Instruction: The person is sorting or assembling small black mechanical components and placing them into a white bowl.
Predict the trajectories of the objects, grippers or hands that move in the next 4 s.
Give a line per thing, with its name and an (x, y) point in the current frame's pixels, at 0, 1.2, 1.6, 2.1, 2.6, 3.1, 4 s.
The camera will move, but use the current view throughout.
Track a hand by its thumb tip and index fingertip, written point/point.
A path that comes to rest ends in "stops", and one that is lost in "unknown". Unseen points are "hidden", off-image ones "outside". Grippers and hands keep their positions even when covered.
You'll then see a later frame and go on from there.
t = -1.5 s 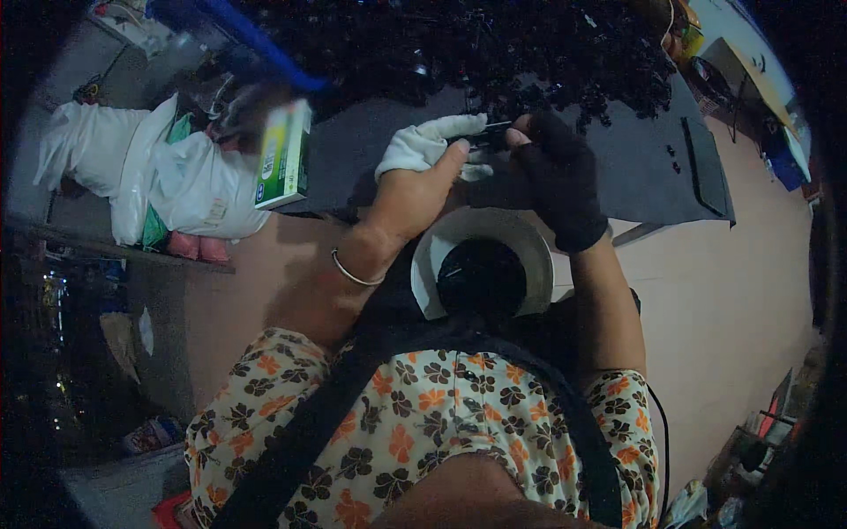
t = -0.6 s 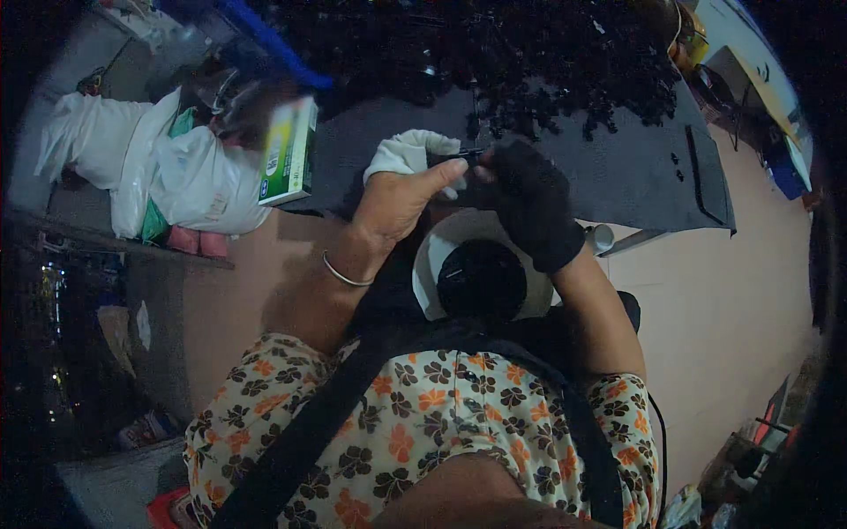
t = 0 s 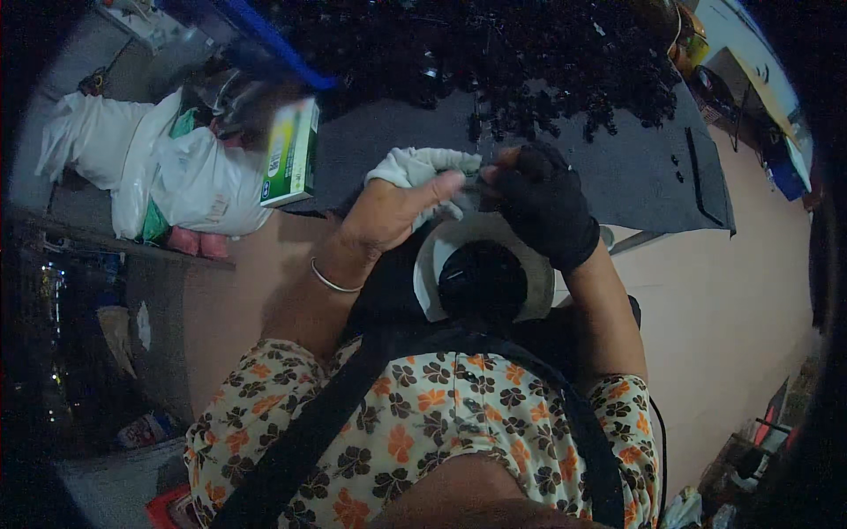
black metal clip: hidden hidden (425, 101) (457, 150) (467, 161) (476, 159) hidden
left hand: (454, 175)/(468, 162) (450, 122)/(446, 88) (418, 110)/(420, 96) (453, 159)/(463, 144) (464, 173)/(473, 144) (468, 169)/(476, 149) (379, 93)/(383, 80)
right hand: (495, 195)/(490, 174) (537, 153)/(543, 133) (541, 131)/(541, 118) (506, 173)/(505, 155) (502, 182)/(502, 171) (508, 182)/(502, 172) (555, 142)/(561, 125)

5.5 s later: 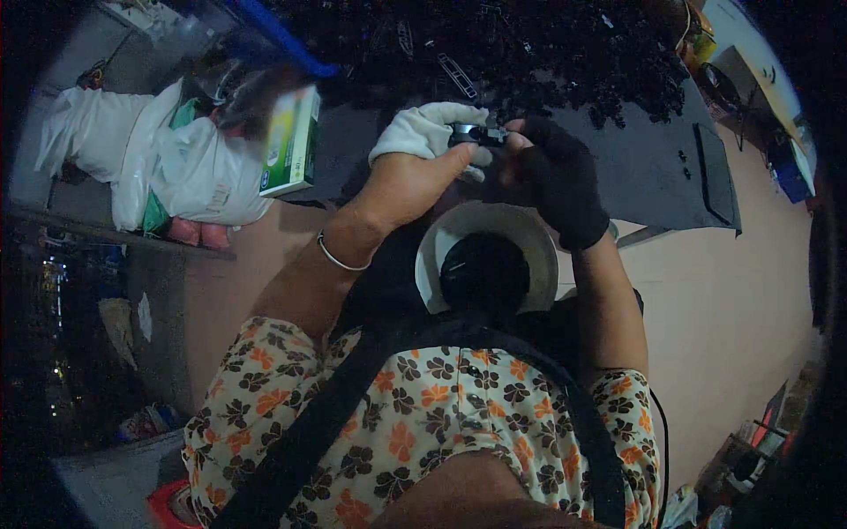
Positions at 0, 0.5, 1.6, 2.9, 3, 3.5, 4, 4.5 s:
black metal clip: (475, 135) (473, 154) hidden hidden hidden hidden hidden hidden
black metal clip: hidden (433, 104) hidden (474, 150) (475, 153) (492, 194) hidden hidden
black metal clip: (458, 77) (458, 77) (458, 77) (458, 77) (458, 77) (458, 77) (451, 95) (443, 112)
left hand: (476, 149)/(483, 121) (484, 165)/(482, 141) (455, 120)/(450, 96) (478, 146)/(491, 142) (478, 153)/(490, 146) (476, 158)/(488, 131) (459, 98)/(479, 77) (439, 107)/(449, 89)
right hand: (514, 138)/(505, 129) (505, 175)/(487, 145) (550, 142)/(553, 124) (506, 169)/(498, 140) (503, 169)/(498, 140) (513, 190)/(517, 171) (531, 132)/(530, 109) (520, 138)/(525, 123)

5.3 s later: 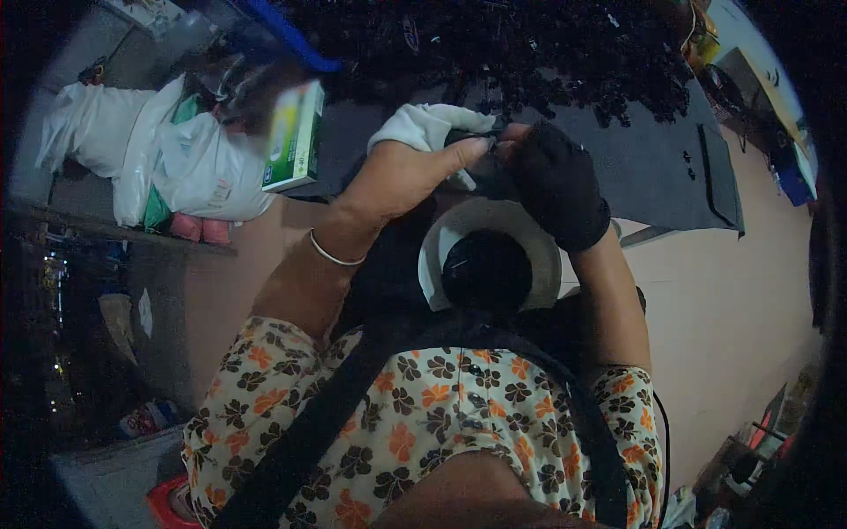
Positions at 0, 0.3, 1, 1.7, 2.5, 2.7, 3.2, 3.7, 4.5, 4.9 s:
black metal clip: (474, 138) (473, 159) hidden hidden hidden hidden hidden hidden hidden hidden
black metal clip: (390, 110) (390, 110) (425, 126) (460, 144) (467, 161) (458, 168) hidden hidden hidden hidden
black metal clip: hidden (450, 100) (450, 100) (450, 100) (450, 100) (450, 100) (450, 100) (449, 97) (469, 136) (474, 130)
left hand: (479, 141)/(485, 129) (469, 169)/(478, 150) (405, 133)/(399, 104) (437, 121)/(462, 124) (457, 161)/(466, 149) (454, 169)/(468, 157) (471, 191)/(476, 154) (431, 104)/(443, 90) (471, 153)/(479, 120) (470, 141)/(476, 115)
right hand: (509, 163)/(504, 149) (494, 164)/(496, 142) (535, 124)/(546, 110) (498, 169)/(489, 150) (496, 187)/(485, 168) (485, 187)/(478, 168) (505, 199)/(510, 174) (509, 136)/(515, 128) (508, 143)/(504, 132) (513, 137)/(514, 124)

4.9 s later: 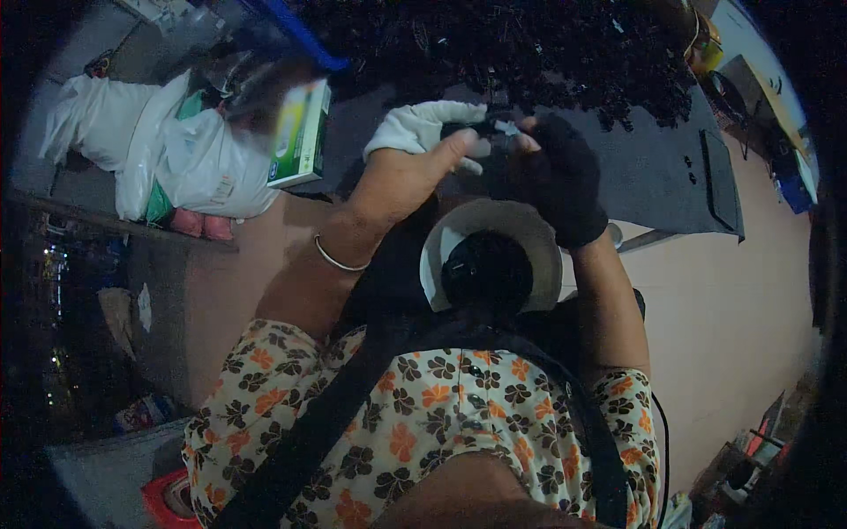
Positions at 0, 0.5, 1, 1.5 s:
black metal clip: (479, 130) (501, 118) (476, 161) hidden
left hand: (475, 141)/(481, 116) (483, 169)/(499, 143) (467, 181)/(472, 154) (426, 130)/(427, 98)
right hand: (517, 139)/(518, 126) (504, 149)/(495, 169) (492, 165)/(492, 152) (504, 178)/(506, 157)

